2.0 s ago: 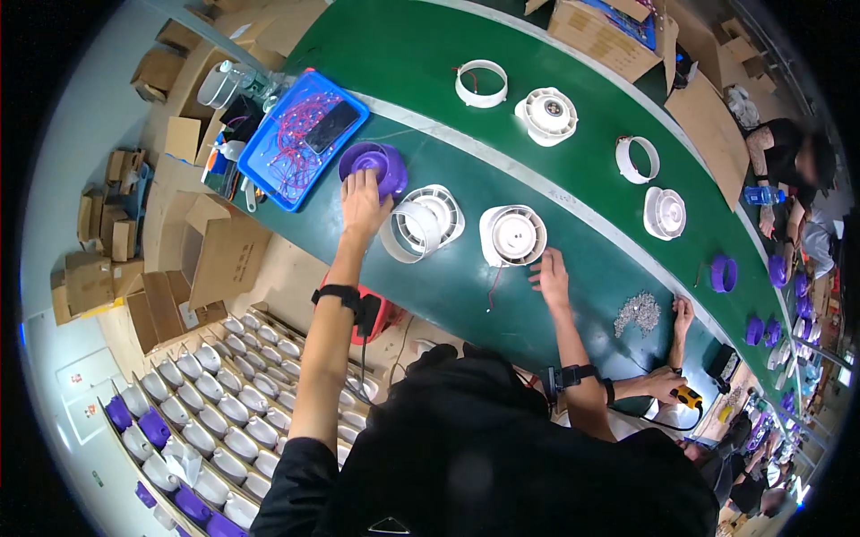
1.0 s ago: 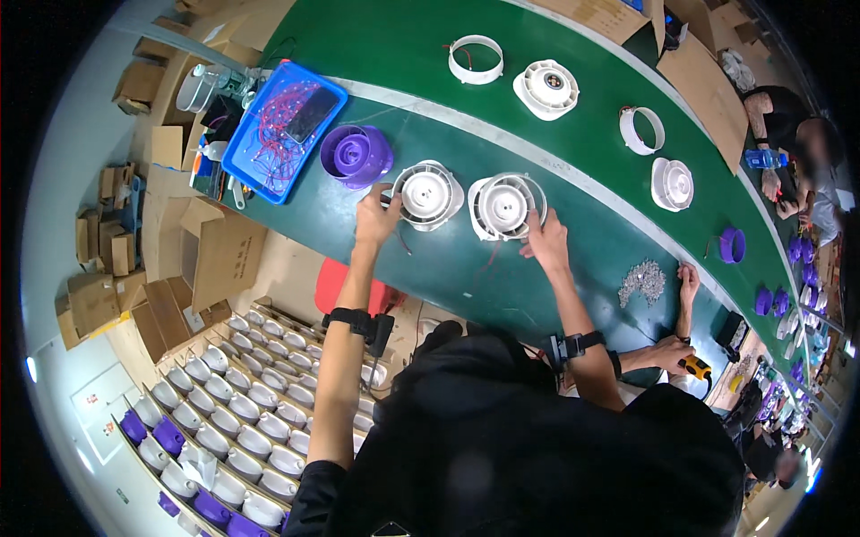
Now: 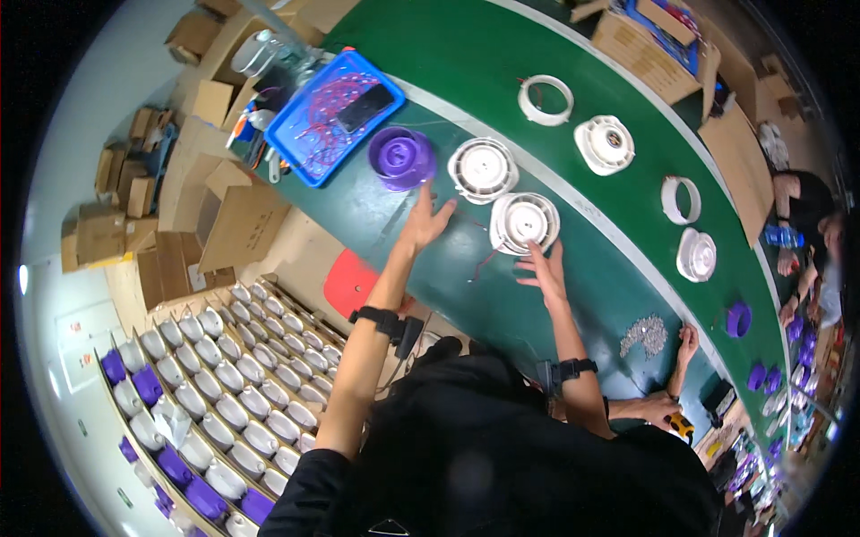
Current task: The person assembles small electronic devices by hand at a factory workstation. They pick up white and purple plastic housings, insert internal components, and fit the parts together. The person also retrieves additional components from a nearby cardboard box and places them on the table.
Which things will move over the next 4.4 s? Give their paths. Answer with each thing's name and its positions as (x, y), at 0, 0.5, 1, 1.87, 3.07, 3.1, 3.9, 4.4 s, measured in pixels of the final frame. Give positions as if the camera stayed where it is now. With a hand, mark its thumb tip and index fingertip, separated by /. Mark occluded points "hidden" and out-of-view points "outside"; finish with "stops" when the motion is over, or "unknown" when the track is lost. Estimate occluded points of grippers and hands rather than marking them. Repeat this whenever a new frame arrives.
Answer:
white plastic ring: (528, 223) (607, 304) stops
white plastic housing: (523, 224) (710, 302) stops
purple plastic ring: hidden hidden outside outside outside (200, 536) outside outside
white housing with motor: hidden (147, 450) (147, 450) (147, 450) hidden hidden (213, 509) hidden
white plastic ring: hidden hidden (178, 521) (178, 521) (171, 510) (170, 506) (206, 512) hidden
left hand: (452, 202)/(429, 179) (349, 366)/(353, 367) (429, 471)/(435, 470) outside (183, 510)/(171, 501) (183, 507)/(171, 498) (214, 510)/(208, 505) (322, 503)/(318, 498)
right hand: (529, 241)/(550, 236) (512, 276)/(523, 284) (382, 380)/(383, 375) (379, 446)/(383, 443) outside/(203, 536) outside/(205, 535) outside outside/(422, 536)

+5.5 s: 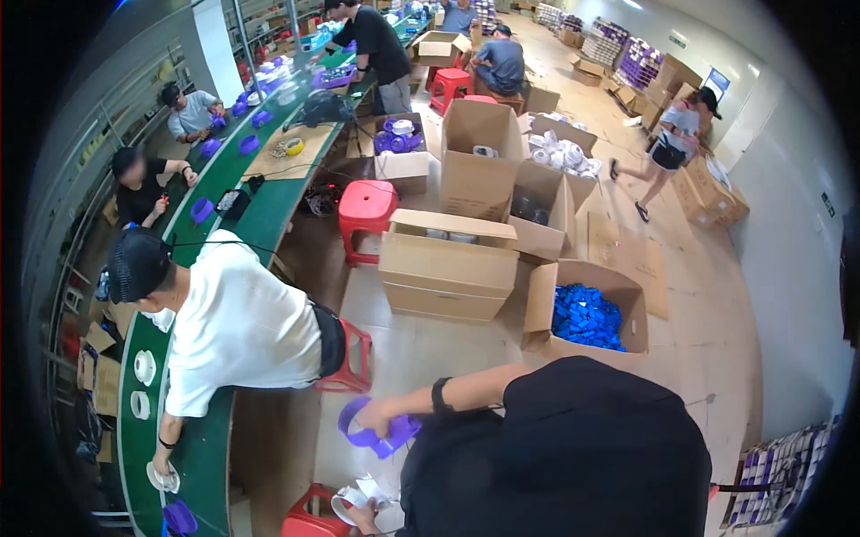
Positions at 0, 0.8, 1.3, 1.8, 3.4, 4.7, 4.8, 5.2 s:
purple plastic housing: (180, 517) (180, 517) (180, 517) (180, 517) (180, 517) (192, 518) (193, 518) (196, 506)
purple housing with motor: (394, 434) (248, 476) (230, 476) (219, 467) (218, 466) (196, 471) (196, 471) (214, 472)
purple plastic ring: (360, 420) (229, 460) (220, 472) (213, 464) (217, 463) (188, 447) (183, 440) (180, 433)
white housing with motor: (384, 511) outside (194, 515) (191, 512) (145, 502) (128, 495) stops
white plastic ring: (349, 506) outside (194, 520) (192, 516) (144, 505) (130, 511) stops
left hand: (375, 499)/(363, 494) outside (225, 515)/(226, 517) (228, 516)/(225, 515) (162, 504)/(157, 499) (200, 520)/(182, 519) (198, 518)/(182, 520) (214, 511)/(188, 504)
right hand: (387, 435)/(379, 431) (238, 476)/(237, 468) (230, 480)/(225, 479) (223, 479)/(214, 471) (228, 477)/(222, 470) (193, 459)/(189, 455) (192, 453)/(183, 447) (224, 463)/(234, 457)

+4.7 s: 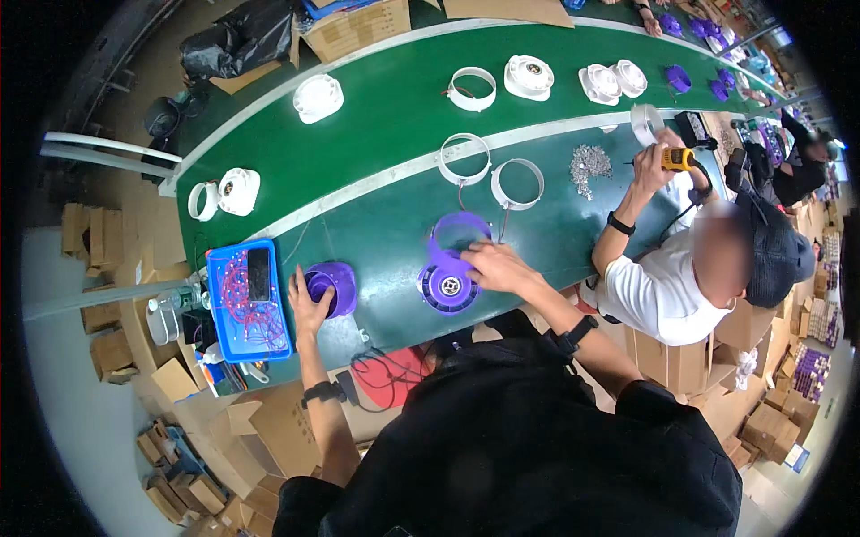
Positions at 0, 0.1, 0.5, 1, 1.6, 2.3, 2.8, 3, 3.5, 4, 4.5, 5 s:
purple plastic housing: (329, 289) (331, 290) (373, 297) (376, 293) (358, 269) (342, 280) (342, 280) (342, 280) (342, 280) (342, 280) (342, 280) (336, 258)
purple housing with motor: (449, 285) (449, 285) (447, 284) (444, 277) (403, 283) stops
purple plastic ring: (461, 240) (461, 226) (468, 212) stops
left hand: (331, 290)/(296, 265) (333, 289)/(296, 266) (387, 316)/(350, 276) (392, 315)/(352, 274) (377, 284)/(333, 246) (370, 342)/(369, 350) (391, 345)/(382, 357) (388, 345)/(381, 357) (386, 348)/(378, 360) (389, 345)/(381, 358) (387, 343)/(381, 355) (362, 291)/(360, 288)
right hand: (470, 276)/(464, 260) (476, 267)/(468, 246) (477, 294)/(481, 289) (469, 274)/(476, 267) (452, 264)/(450, 253) (481, 282)/(504, 299) (487, 272)/(509, 298) stops

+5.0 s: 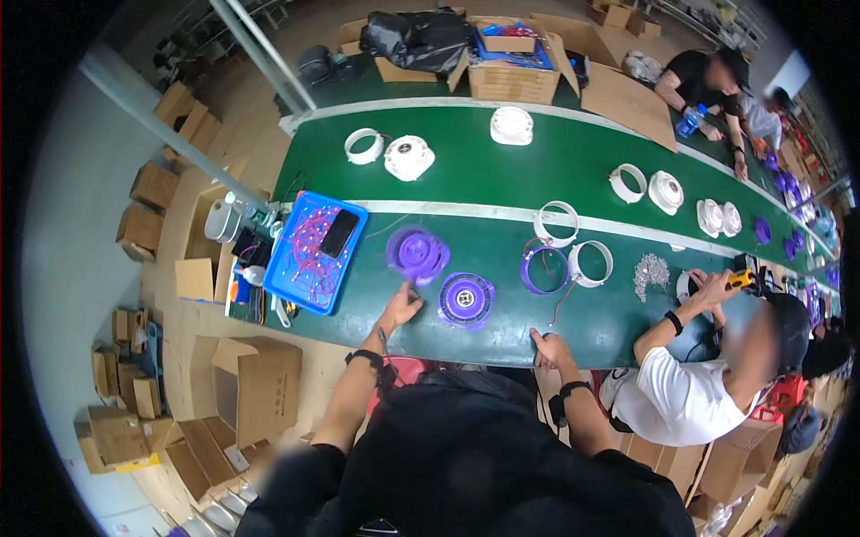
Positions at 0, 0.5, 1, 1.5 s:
purple plastic housing: (418, 254) (420, 230) stops
purple housing with motor: (465, 299) (479, 274) (480, 259) (480, 259)
left hand: (418, 298)/(417, 296) (449, 334)/(456, 316) (418, 339)/(424, 341) (402, 364)/(402, 367)

